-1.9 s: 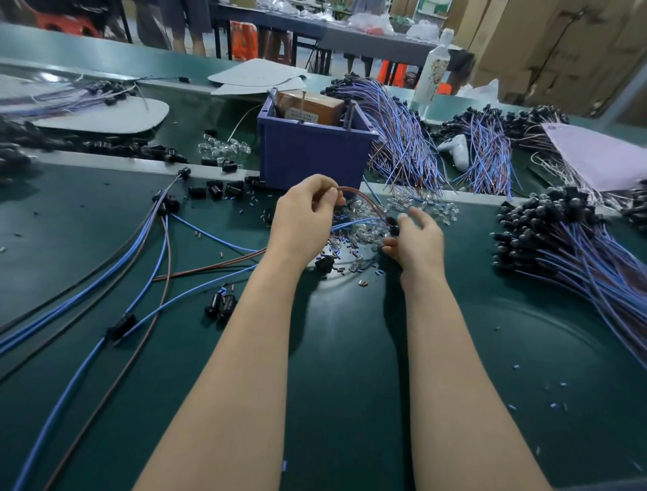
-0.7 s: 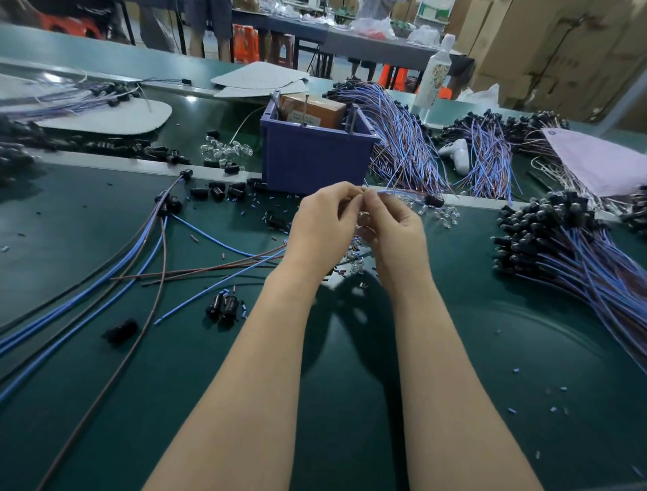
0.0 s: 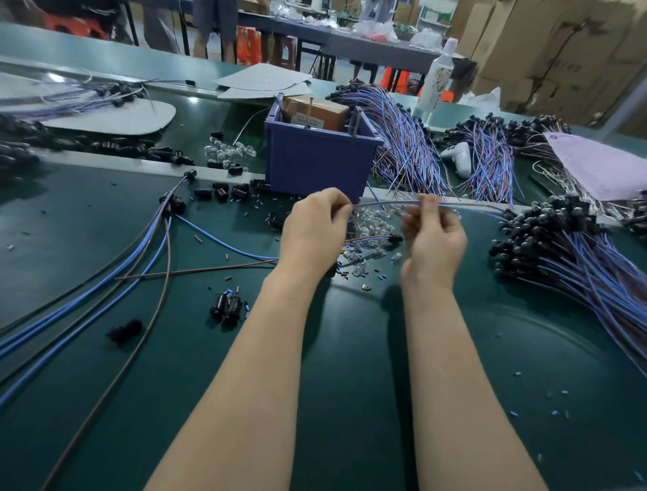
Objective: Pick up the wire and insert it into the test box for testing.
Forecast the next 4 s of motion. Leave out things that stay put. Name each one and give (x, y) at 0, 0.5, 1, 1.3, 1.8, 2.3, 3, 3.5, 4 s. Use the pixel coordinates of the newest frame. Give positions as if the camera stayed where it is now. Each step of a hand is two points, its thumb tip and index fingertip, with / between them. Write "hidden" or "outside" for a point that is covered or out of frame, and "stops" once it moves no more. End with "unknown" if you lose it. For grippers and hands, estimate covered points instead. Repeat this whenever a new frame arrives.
blue and brown wire with black lamp socket: (404, 202) (421, 197) (451, 219) (420, 236) (334, 220) (353, 224) (342, 239) (336, 237) (334, 238)
left hand: (345, 203)/(350, 205) (346, 203)/(348, 208) (294, 202)/(293, 181) (381, 200)/(388, 215) (258, 184)/(275, 186) (349, 199)/(364, 207) (314, 190)/(329, 196) (310, 191)/(324, 195) (307, 190)/(322, 195)
right hand: (426, 196)/(419, 200) (377, 203)/(373, 194) (410, 199)/(404, 205) (372, 197)/(366, 197) (345, 176)/(337, 184) (347, 209)/(337, 213) (376, 199)/(376, 187) (354, 201)/(354, 190) (349, 200)/(349, 189)

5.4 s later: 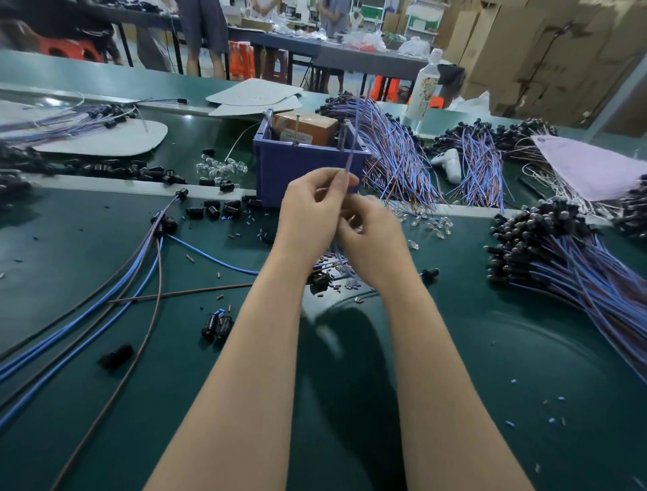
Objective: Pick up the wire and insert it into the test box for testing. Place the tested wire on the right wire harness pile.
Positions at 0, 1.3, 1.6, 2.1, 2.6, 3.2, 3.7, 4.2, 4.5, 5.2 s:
blue and brown wire with black lamp socket: (248, 275) (248, 275) (273, 274) (271, 243) (331, 210) (381, 212) (398, 220) (401, 221) (401, 223) (384, 241)
left hand: (343, 175)/(357, 181) (543, 240)/(534, 263) (365, 194)/(374, 196) (351, 203)/(351, 240) (305, 200)/(318, 199) (305, 201)/(323, 204) (277, 201)/(303, 200) (281, 200)/(304, 196) (279, 201)/(302, 196) (341, 208)/(350, 212)
right hand: (334, 215)/(326, 217) (573, 281)/(576, 275) (363, 261)/(349, 263) (351, 211)/(360, 215) (399, 212)/(405, 212) (371, 207)/(366, 210) (375, 210)/(366, 219) (379, 211)/(369, 220) (375, 213)/(366, 220) (357, 219)/(344, 228)

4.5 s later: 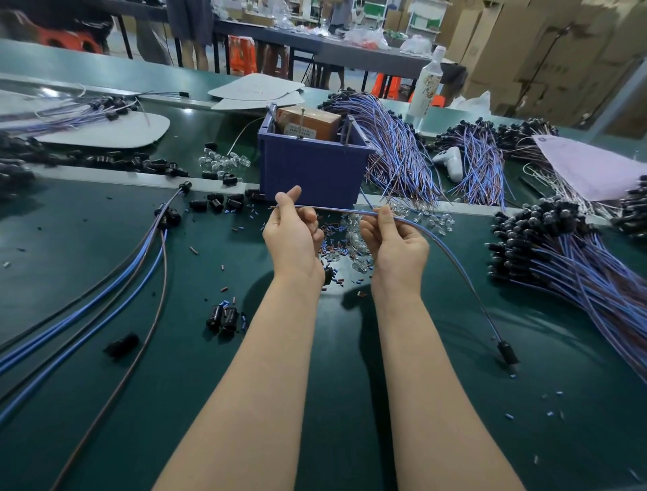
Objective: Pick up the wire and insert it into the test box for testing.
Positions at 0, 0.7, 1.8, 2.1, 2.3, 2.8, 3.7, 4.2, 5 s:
blue and brown wire with black lamp socket: (402, 219) (385, 236) (350, 261) (342, 253) (340, 253) (340, 248) (341, 237) (341, 237) (621, 198)
left hand: (282, 194)/(306, 189) (345, 201)/(353, 206) (302, 207)/(316, 209) (307, 207)/(296, 179) (311, 206)/(304, 178) (316, 204)/(307, 173) (320, 204)/(313, 174) (318, 204)/(313, 187) (539, 173)/(564, 189)
right hand: (378, 208)/(369, 215) (360, 213)/(347, 222) (376, 223)/(374, 212) (355, 231)/(353, 206) (354, 236)/(352, 208) (352, 238)/(345, 211) (350, 239)/(340, 210) (349, 235)/(339, 219) outside

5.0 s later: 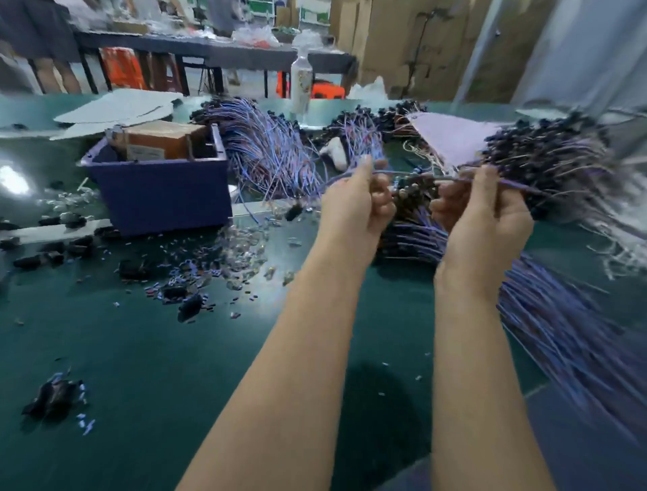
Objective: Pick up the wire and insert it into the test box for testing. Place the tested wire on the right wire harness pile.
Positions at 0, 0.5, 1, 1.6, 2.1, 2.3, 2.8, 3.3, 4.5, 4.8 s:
blue and brown wire with black lamp socket: hidden hidden hidden outside (29, 366) (44, 333) (159, 235) (193, 233) (251, 230) (252, 229)
left hand: (366, 160)/(383, 172) (468, 240)/(470, 240) (321, 186)/(331, 178) outside outside outside (209, 219)/(219, 236) (188, 233)/(198, 236) (194, 233)/(198, 251) (194, 232)/(201, 255)
right hand: (488, 165)/(456, 175) (527, 279)/(512, 268) (358, 219)/(353, 211) outside/(7, 303) (39, 271)/(42, 285) (93, 221)/(79, 224) (238, 208)/(225, 212) (229, 219)/(219, 226) (293, 215)/(283, 218) (294, 216)/(284, 219)

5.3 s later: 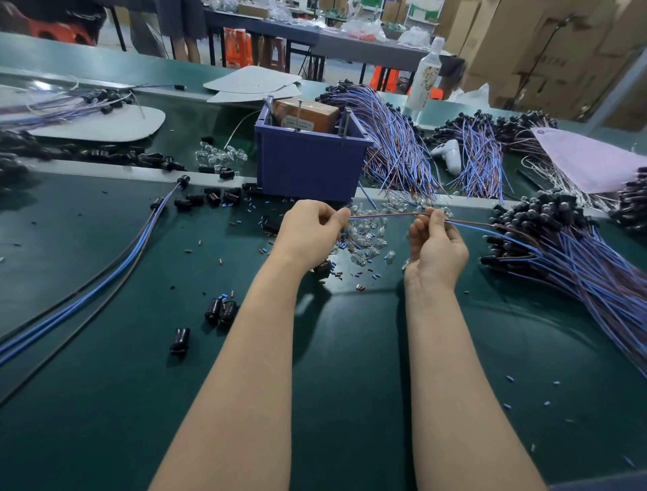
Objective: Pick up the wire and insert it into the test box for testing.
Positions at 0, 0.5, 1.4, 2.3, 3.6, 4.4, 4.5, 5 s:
blue and brown wire with black lamp socket: (417, 214) (433, 213) (335, 222) (349, 232) (339, 255) (334, 251) stops
left hand: (347, 205)/(347, 229) (308, 209)/(315, 195) (314, 185)/(325, 197) (340, 200)/(339, 206) (312, 197)/(311, 179) (314, 198)/(314, 179) (314, 197)/(316, 179) (315, 196)/(321, 187)
right hand: (433, 210)/(425, 211) (429, 210)/(424, 210) (335, 222)/(327, 226) (350, 211)/(347, 215) (374, 201)/(378, 184) (348, 210)/(343, 192) (346, 211)/(340, 193) (347, 210)/(339, 196)

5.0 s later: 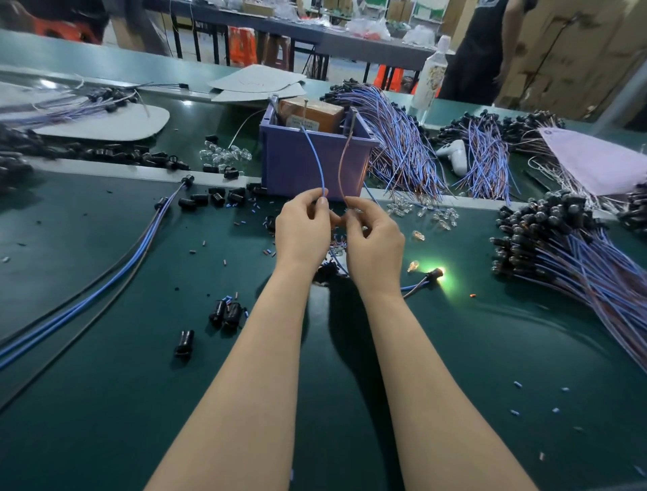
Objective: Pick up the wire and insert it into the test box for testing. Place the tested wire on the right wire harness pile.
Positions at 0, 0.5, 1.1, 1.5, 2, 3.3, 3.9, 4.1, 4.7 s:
blue and brown wire with black lamp socket: (339, 253) (360, 198) outside (628, 307) hidden hidden hidden hidden hidden
blue and brown wire with black lamp socket: (113, 280) (113, 280) hidden hidden hidden (73, 306) (381, 180) (372, 211) (396, 201)
left hand: (320, 197)/(327, 187) (363, 154)/(368, 160) (632, 208)/outside (594, 260)/(575, 273) (571, 221)/(517, 184) (145, 199)/(150, 190) (346, 185)/(353, 193) (361, 214)/(370, 212) (344, 214)/(349, 217)
right hand: (352, 212)/(345, 197) (352, 200)/(346, 197) outside outside (593, 281)/(590, 269) (173, 197)/(160, 203) (435, 156)/(428, 157) (375, 203)/(372, 211) (368, 204)/(365, 206)

